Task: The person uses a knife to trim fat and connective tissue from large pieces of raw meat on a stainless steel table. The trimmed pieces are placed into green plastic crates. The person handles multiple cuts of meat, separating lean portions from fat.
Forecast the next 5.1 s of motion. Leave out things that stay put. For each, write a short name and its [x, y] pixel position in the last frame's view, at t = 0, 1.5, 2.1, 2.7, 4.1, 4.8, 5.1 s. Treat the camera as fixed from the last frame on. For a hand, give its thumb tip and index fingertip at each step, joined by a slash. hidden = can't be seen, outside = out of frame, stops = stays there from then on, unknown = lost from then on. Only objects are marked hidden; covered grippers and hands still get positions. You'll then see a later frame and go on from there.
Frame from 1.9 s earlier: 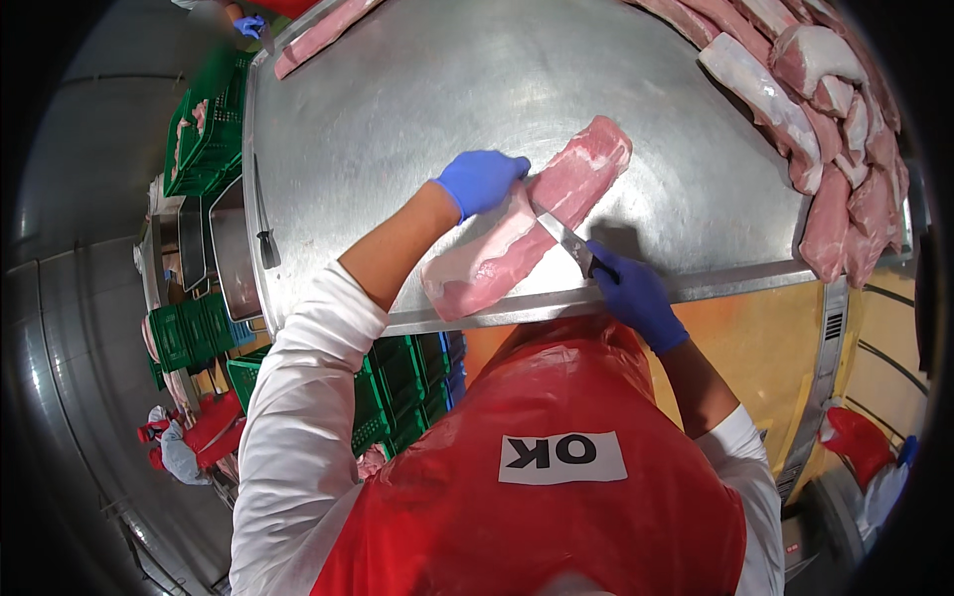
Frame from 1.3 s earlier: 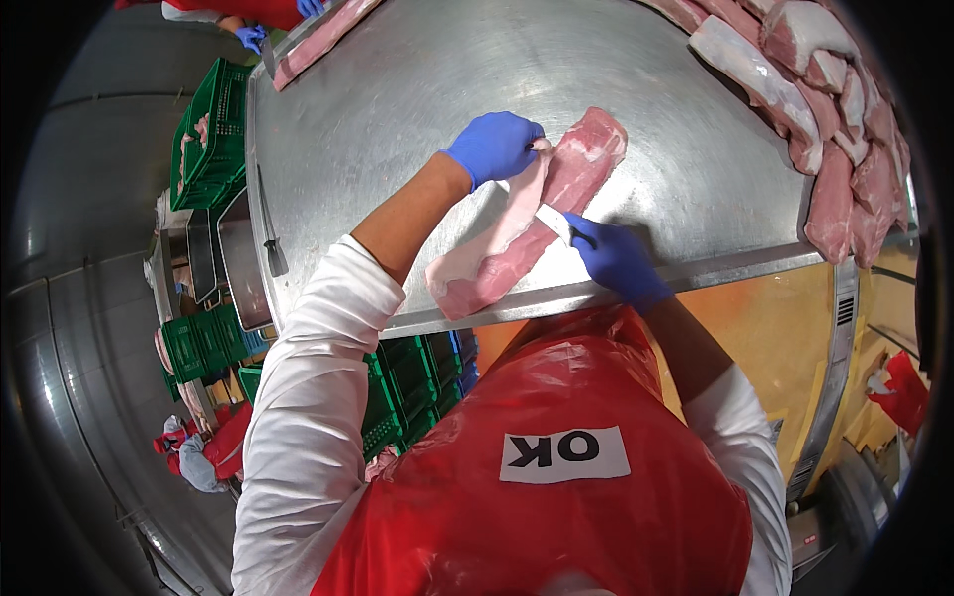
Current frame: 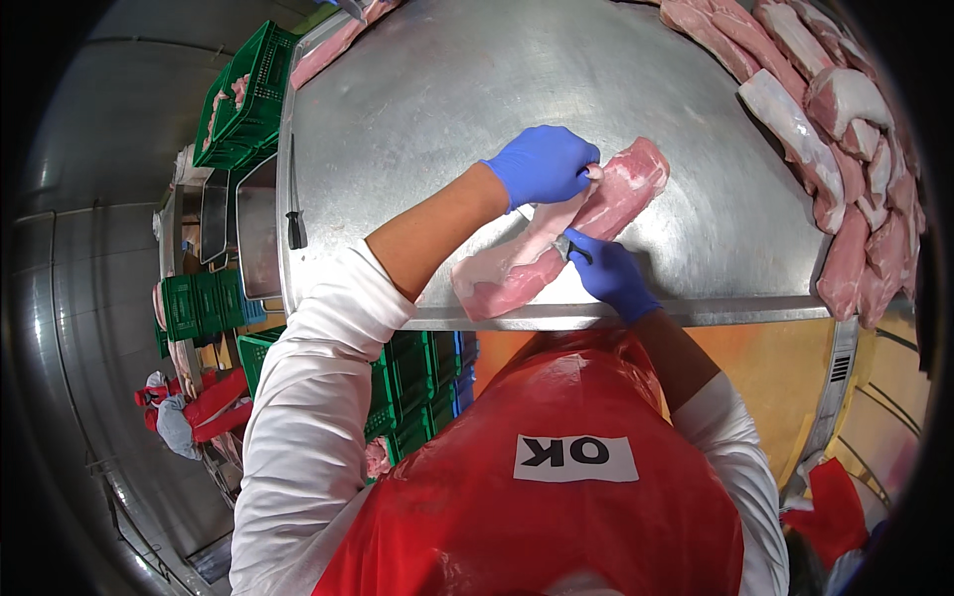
black-handled butcher knife: [566, 246] [546, 253] [519, 264] [501, 265] [486, 266] [465, 265] [480, 275]
long strip of pork fat: [537, 234] [523, 232] [515, 233] [492, 226] [449, 219] [406, 202] [384, 213]
left hand: [586, 173]/[584, 173] [567, 166]/[566, 165] [568, 162]/[569, 161] [531, 156]/[535, 150] [459, 151]/[466, 146] [379, 134]/[390, 127] [355, 151]/[367, 139]
right hand: [576, 253]/[570, 232] [591, 282]/[579, 259] [546, 281]/[533, 258] [519, 279]/[515, 267] [517, 289]/[506, 265] [499, 286]/[487, 263] [519, 298]/[505, 276]

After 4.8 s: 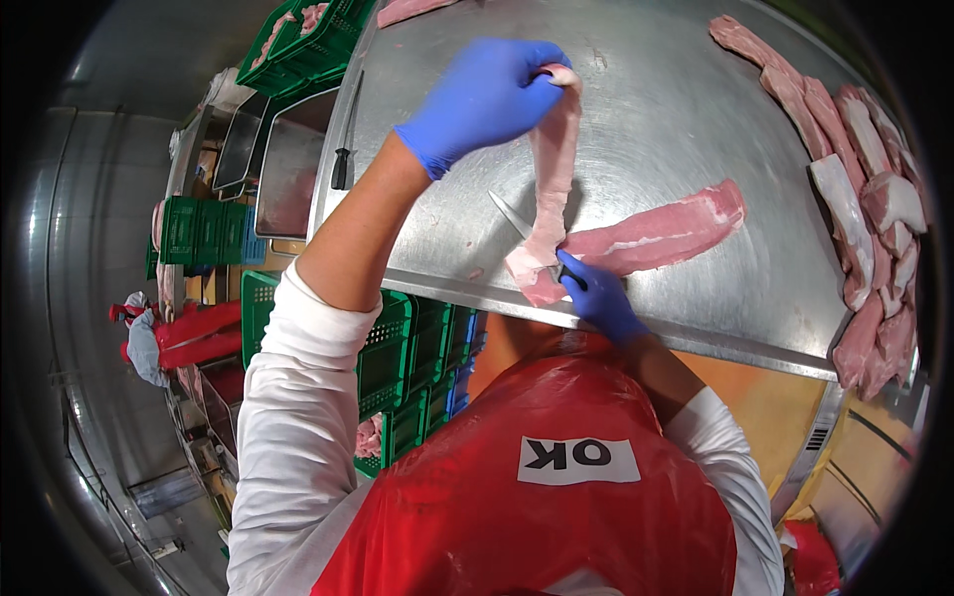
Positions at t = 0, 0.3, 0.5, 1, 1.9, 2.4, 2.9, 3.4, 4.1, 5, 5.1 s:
black-handled butcher knife: [537, 250] [549, 264] [532, 257] [527, 258] [535, 269] [481, 301] [645, 251] [660, 245] [673, 233] [735, 257] [737, 257]
long strip of pork fat: [555, 161] [530, 163] [519, 155] [488, 147] [442, 138] [336, 104] [318, 203] [327, 220] [481, 239] [577, 164] [588, 176]
left hand: [559, 80]/[562, 80] [528, 84]/[537, 79] [510, 76]/[522, 70] [457, 73]/[471, 66] [393, 58]/[407, 62] [218, 76]/[233, 65] [260, 150]/[262, 142] [304, 291]/[297, 273] [500, 320]/[502, 307] [535, 223]/[548, 203] [543, 243]/[556, 225]
right hand: [567, 280]/[560, 253] [584, 297]/[575, 271] [554, 274]/[545, 250] [555, 283]/[540, 262] [566, 299]/[558, 276] [489, 308]/[475, 288] [667, 287]/[663, 261] [685, 285]/[681, 258] [693, 267]/[693, 237] [741, 308]/[748, 289] [742, 309]/[749, 290]

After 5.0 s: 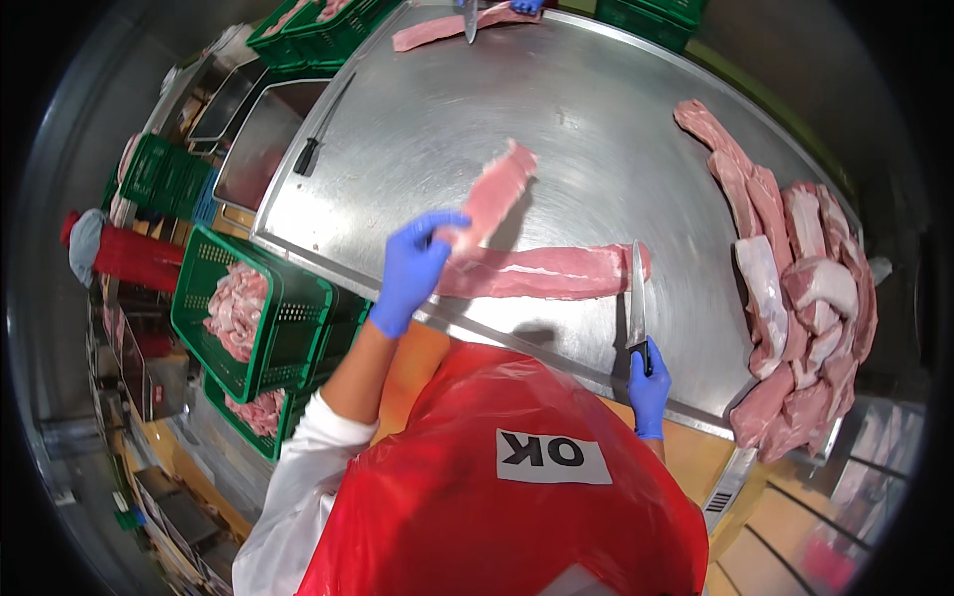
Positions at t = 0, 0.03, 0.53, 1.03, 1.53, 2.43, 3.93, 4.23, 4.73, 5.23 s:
black-handled butcher knife: [638, 310] [639, 311] [611, 310] [607, 325] [519, 279] [541, 273] [537, 287] [548, 273] [614, 305] [629, 350]
long strip of pork fat: [493, 195] [503, 208] [539, 251] [539, 272] [535, 278] [508, 277] [475, 292] [463, 287] [482, 285] [486, 270]
left hand: [446, 237]/[461, 223] [451, 256]/[465, 243] [505, 291]/[493, 273] [522, 305]/[521, 307] [515, 319]/[519, 319] [474, 309]/[478, 314] [445, 332]/[445, 338] [431, 326]/[435, 329] [492, 275]/[514, 259] [498, 222]/[508, 211]
right hand: [635, 356]/[647, 341] [635, 357]/[647, 342] [619, 356]/[627, 343] [620, 364]/[625, 348] [548, 310]/[541, 291] [568, 299]/[563, 282] [557, 315]/[557, 302] [575, 298]/[572, 285] [636, 341]/[638, 328] [632, 386]/[637, 373]

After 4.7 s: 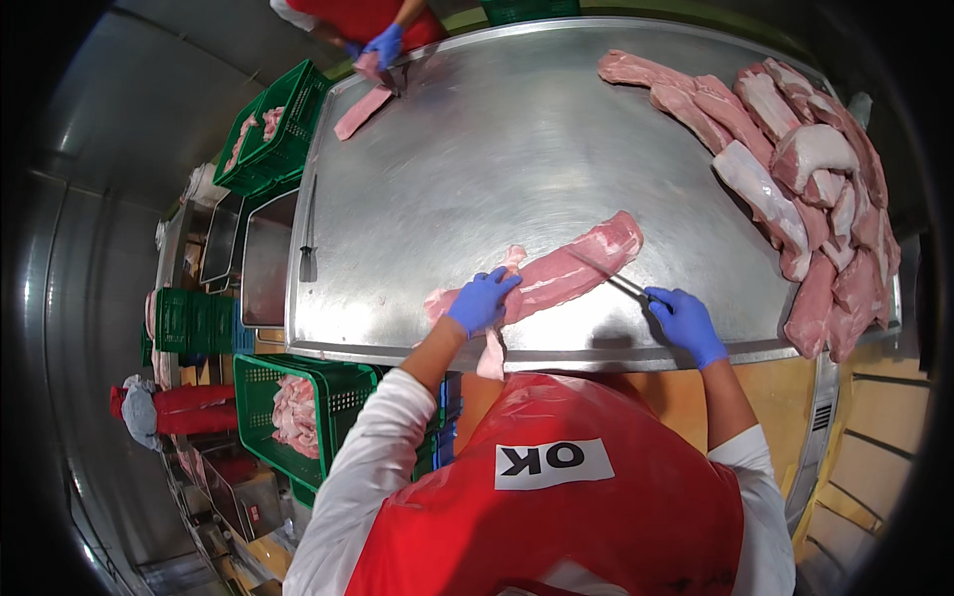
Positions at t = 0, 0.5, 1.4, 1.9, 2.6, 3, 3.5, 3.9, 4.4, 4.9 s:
black-handled butcher knife: [619, 282] [654, 317] [630, 282] [560, 302] [576, 292] [542, 305] [564, 297] [580, 280] [568, 285] [532, 296]
long strip of pork fat: [496, 316] [491, 301] [550, 275] [554, 276] [547, 278] [540, 286] [537, 299] [528, 308] [521, 306] [517, 313]
left hand: [501, 303]/[514, 280] [483, 255]/[488, 241] [509, 330]/[503, 316] [537, 319]/[544, 328] [520, 328]/[524, 328] [519, 338]/[524, 343] [508, 352]/[512, 356] [501, 364]/[505, 366] [489, 360]/[494, 363] [486, 369]/[490, 373]
right hand: [653, 305]/[651, 293] [670, 350]/[671, 335] [650, 316]/[650, 301] [593, 321]/[585, 305] [612, 307]/[602, 291] [581, 315]/[571, 302] [604, 309]/[592, 295] [614, 304]/[606, 288] [601, 301]/[594, 286] [565, 308]/[558, 295]

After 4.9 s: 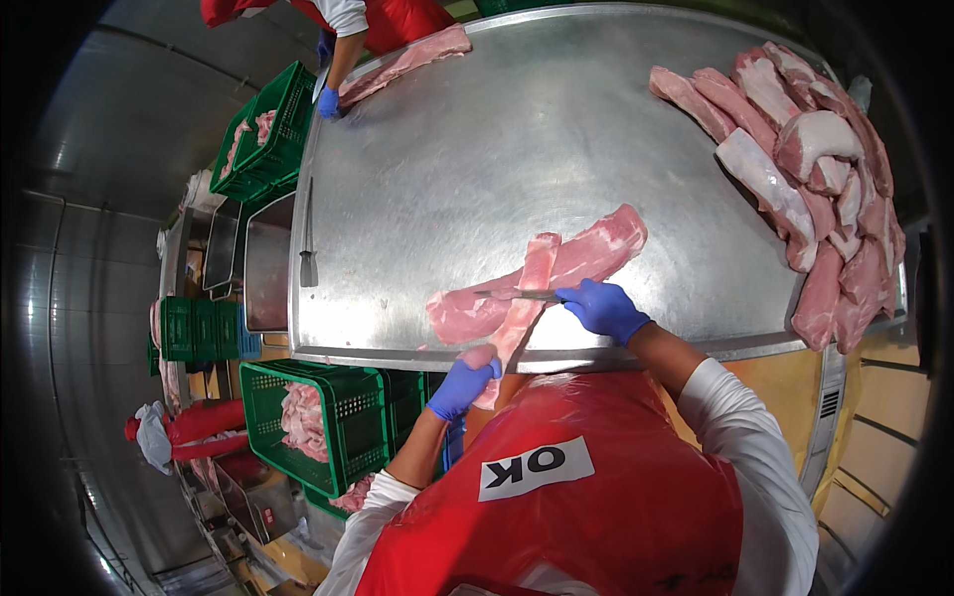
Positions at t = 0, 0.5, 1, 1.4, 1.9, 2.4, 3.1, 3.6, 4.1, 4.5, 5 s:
black-handled butcher knife: [535, 295] [538, 297] [542, 300] [543, 296] [552, 276] [544, 280] [565, 285] [583, 263] [576, 275] [588, 279] [566, 273]
long strip of pork fat: [520, 313] [505, 328] [496, 340] [499, 341] [472, 347] [458, 338] [536, 324] [527, 320] [505, 341] [490, 328] [371, 333]
left hand: [491, 372]/[495, 375] [479, 385]/[484, 388] [466, 396]/[469, 398] [482, 390]/[485, 393] [439, 408]/[445, 410] [448, 324]/[459, 327] [501, 372]/[504, 376] [481, 373]/[484, 375] [467, 357]/[472, 347] [440, 307]/[440, 304] [273, 362]/[283, 358]
right hand: [569, 306]/[562, 293] [567, 307]/[560, 295] [576, 312]/[568, 298] [576, 313]/[569, 297] [583, 285]/[578, 276] [578, 298]/[574, 282] [595, 305]/[593, 288] [614, 285]/[610, 269] [607, 290]/[602, 266] [621, 307]/[614, 277] [608, 300]/[600, 273]

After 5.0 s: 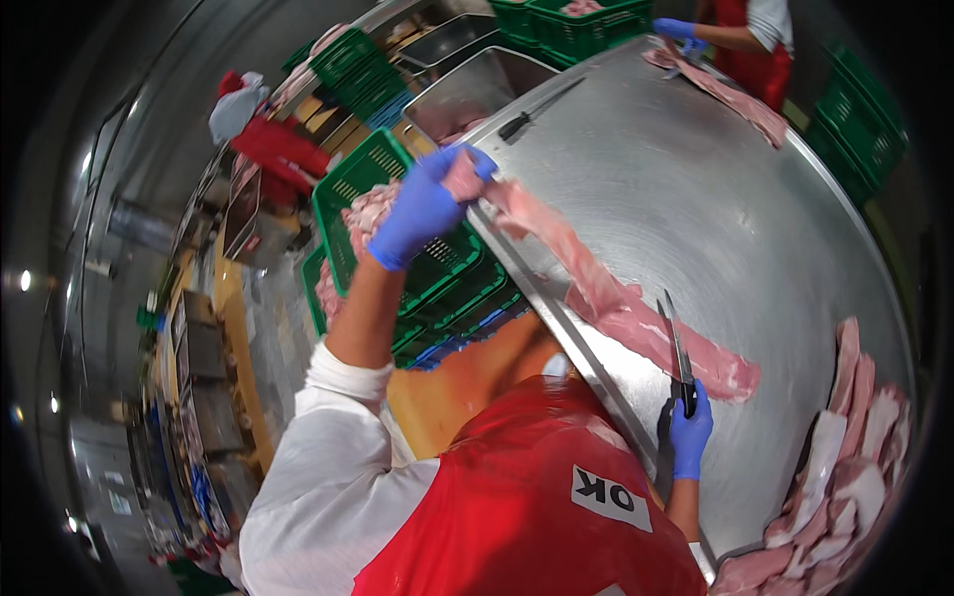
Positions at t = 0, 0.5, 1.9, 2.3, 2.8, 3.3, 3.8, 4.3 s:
black-handled butcher knife: [680, 355] [568, 284] [526, 236] [508, 230] [457, 229] [380, 216] [365, 222] [357, 224]
long strip of pork fat: [555, 234] [368, 208] [380, 255] [382, 259] hidden hidden hidden hidden
thin honing steel: hidden hidden hidden hidden [374, 239] [328, 203] [337, 209] [342, 207]
left hand: [485, 165]/[486, 172] [327, 173]/[328, 176] [412, 288]/[412, 285] [415, 286]/[416, 285] [376, 236]/[376, 239] [326, 207]/[327, 199] [338, 203]/[340, 196] [340, 204]/[344, 195]
right hand: [679, 403]/[696, 382] [587, 321]/[590, 299] [535, 269]/[542, 250] [519, 261]/[526, 243] [480, 249]/[479, 229] [404, 224]/[405, 232] [377, 216]/[382, 235] [366, 220]/[363, 239]

